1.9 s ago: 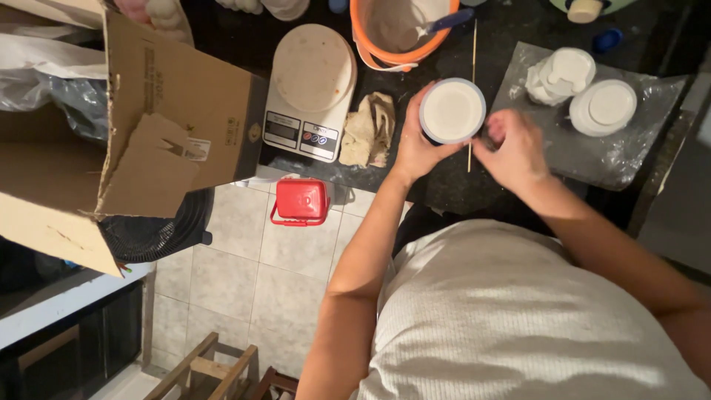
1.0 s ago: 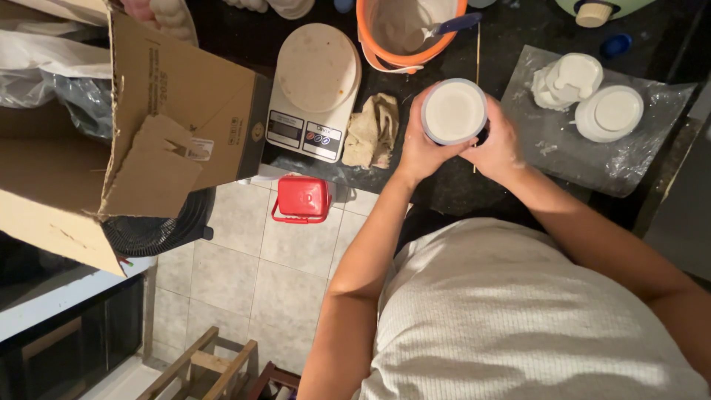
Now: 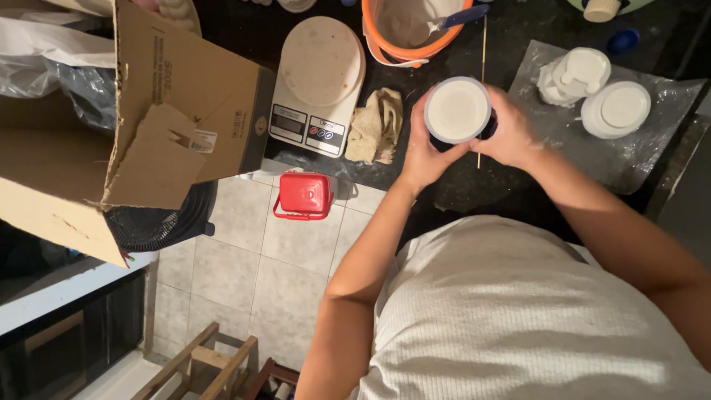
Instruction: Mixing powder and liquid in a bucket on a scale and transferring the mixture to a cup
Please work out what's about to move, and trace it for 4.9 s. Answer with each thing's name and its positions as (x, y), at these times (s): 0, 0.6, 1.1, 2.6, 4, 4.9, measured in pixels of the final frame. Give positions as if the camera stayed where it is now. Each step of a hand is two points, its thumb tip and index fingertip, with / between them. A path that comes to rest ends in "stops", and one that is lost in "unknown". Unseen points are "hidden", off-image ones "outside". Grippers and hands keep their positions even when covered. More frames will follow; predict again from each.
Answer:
left hand: (472, 143)/(431, 87) (479, 142)/(441, 83) (477, 140)/(439, 84) (478, 140)/(440, 82) (409, 130)/(390, 97) (403, 159)/(418, 138)
right hand: (468, 142)/(480, 83) (456, 141)/(483, 89) (454, 140)/(480, 88) (453, 141)/(481, 89) (506, 93)/(489, 70) (488, 61)/(446, 71)

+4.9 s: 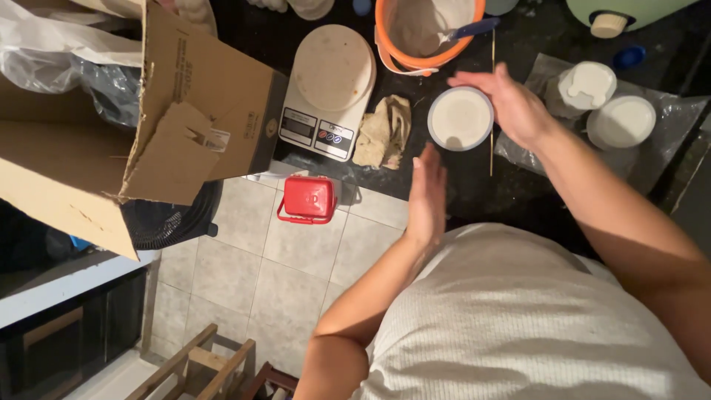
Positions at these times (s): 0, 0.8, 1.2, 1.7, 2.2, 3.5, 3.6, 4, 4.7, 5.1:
left hand: (411, 160)/(426, 140) (409, 152)/(425, 125) (419, 143)/(430, 120) (423, 133)/(430, 108) (423, 135)/(433, 107) (436, 140)/(435, 112) (428, 130)/(435, 101) (417, 140)/(426, 112) (419, 134)/(429, 103) (423, 134)/(429, 104)
right hand: (498, 66)/(456, 76) (527, 91)/(484, 83) (512, 73)/(465, 81) (511, 84)/(471, 85) (508, 75)/(465, 81) (510, 88)/(465, 87) (510, 99)/(474, 91) (511, 88)/(478, 81) (507, 89)/(472, 82) (511, 74)/(467, 71)

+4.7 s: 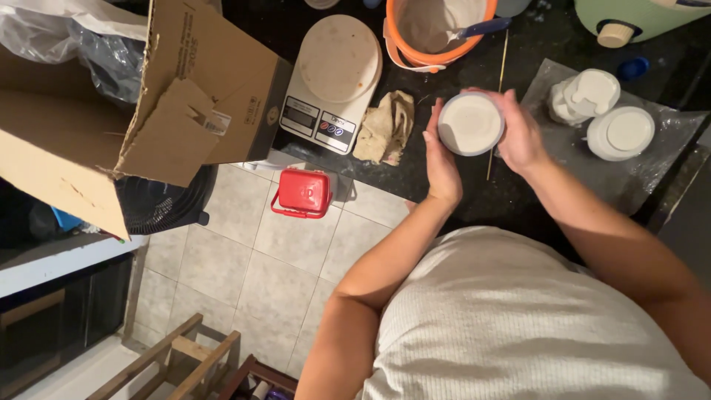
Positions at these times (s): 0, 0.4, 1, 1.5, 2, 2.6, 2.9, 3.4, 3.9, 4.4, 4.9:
thin wooden skewer: (501, 82) (501, 82) (501, 82) (501, 82) (501, 82) (501, 82) (501, 82) (501, 82) (489, 94) (489, 94) (550, 111)
left hand: (423, 133)/(435, 103) (427, 133)/(435, 104) (433, 139)/(428, 105) (487, 160)/(438, 118) (483, 165)/(441, 118) (432, 128)/(438, 117) (424, 125)/(438, 122) (446, 110)/(455, 106) (440, 171)/(436, 131) (457, 166)/(443, 113) (470, 172)/(438, 117)
right hand: (514, 94)/(479, 85) (520, 79)/(476, 74) (541, 93)/(505, 78) (487, 89)/(463, 99) (481, 89)/(466, 101) (513, 105)/(500, 106) (517, 115)/(505, 118) (490, 171)/(492, 155) (495, 156)/(507, 148) (483, 157)/(494, 151) (534, 139)/(523, 117)

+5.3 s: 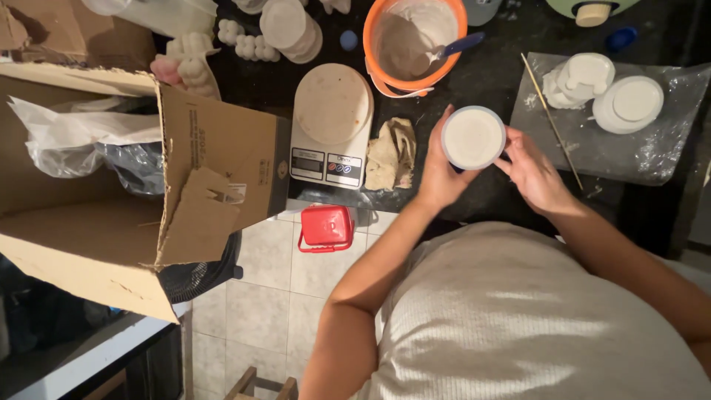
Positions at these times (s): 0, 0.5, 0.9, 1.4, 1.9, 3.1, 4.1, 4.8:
left hand: (484, 164)/(446, 114) (456, 173)/(436, 148) (445, 177)/(435, 158) (426, 151)/(427, 126) (444, 162)/(436, 144) (467, 163)/(453, 109) (462, 173)/(443, 125) (445, 99)/(473, 96)
right hand: (518, 139)/(495, 123) (487, 104)/(471, 111) (483, 104)/(467, 114) (513, 129)/(503, 122) (498, 91)/(483, 95) (516, 113)/(487, 111) (510, 169)/(501, 167) (483, 206)/(465, 170)

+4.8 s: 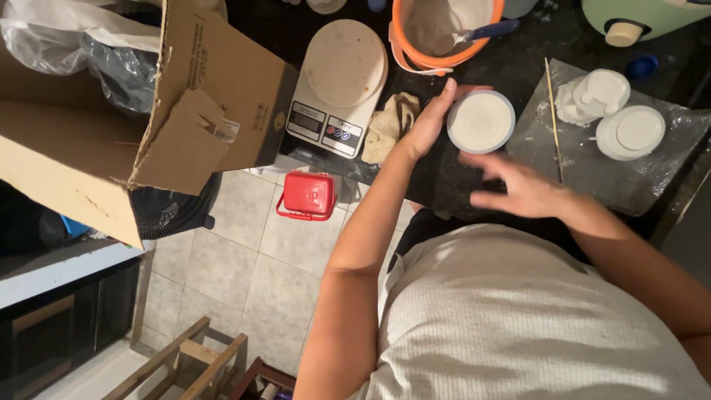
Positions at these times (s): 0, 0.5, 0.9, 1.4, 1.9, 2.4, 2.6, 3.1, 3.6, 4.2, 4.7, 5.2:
thin wooden skewer: (554, 124) (554, 124) (554, 124) (554, 124) (552, 123) (549, 133) (549, 145) (542, 148) (540, 166) (569, 146) (524, 102) (524, 102)
left hand: (462, 76)/(489, 82) (437, 95)/(465, 88) (440, 166)/(442, 131) (473, 147)/(438, 102) (472, 147)/(440, 107) (470, 146)/(439, 106) (470, 146)/(439, 107) (469, 146)/(438, 108) (470, 146)/(439, 108) (471, 146)/(439, 108) (477, 151)/(430, 102) (485, 159)/(434, 100)
right hand: (471, 195)/(462, 157) (485, 173)/(487, 146) (508, 121)/(496, 111) (525, 115)/(519, 86) (545, 140)/(558, 135) (575, 140)/(577, 139) (576, 147)/(571, 144) (568, 150)/(562, 147) (562, 165)/(557, 164) (579, 155)/(581, 150) (528, 110)/(503, 95) (514, 104)/(493, 88)

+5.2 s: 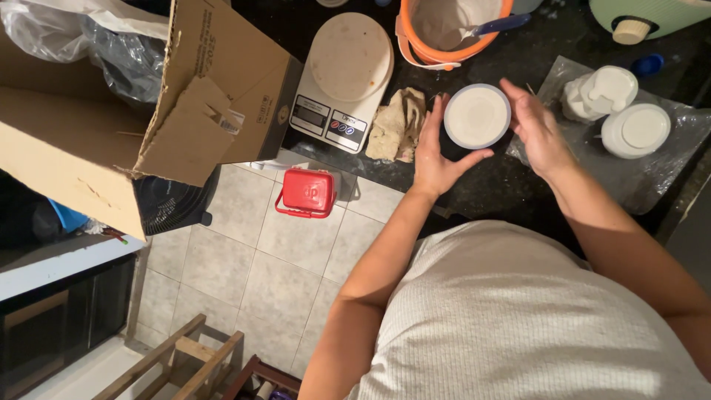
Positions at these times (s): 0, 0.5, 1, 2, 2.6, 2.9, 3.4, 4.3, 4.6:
left hand: (492, 157)/(442, 97) (436, 126)/(432, 95) (426, 108)/(448, 81) (444, 130)/(457, 98) (444, 128)/(453, 98) (443, 128)/(452, 98) (444, 127)/(451, 97) (505, 145)/(465, 93) (505, 144)/(466, 93)
right hand: (521, 102)/(500, 86) (537, 96)/(506, 78) (522, 135)/(506, 132) (545, 98)/(522, 80) (539, 73)/(499, 72) (535, 74)/(495, 72) (528, 75)/(490, 76) (539, 77)/(496, 69) (532, 78)/(494, 70)

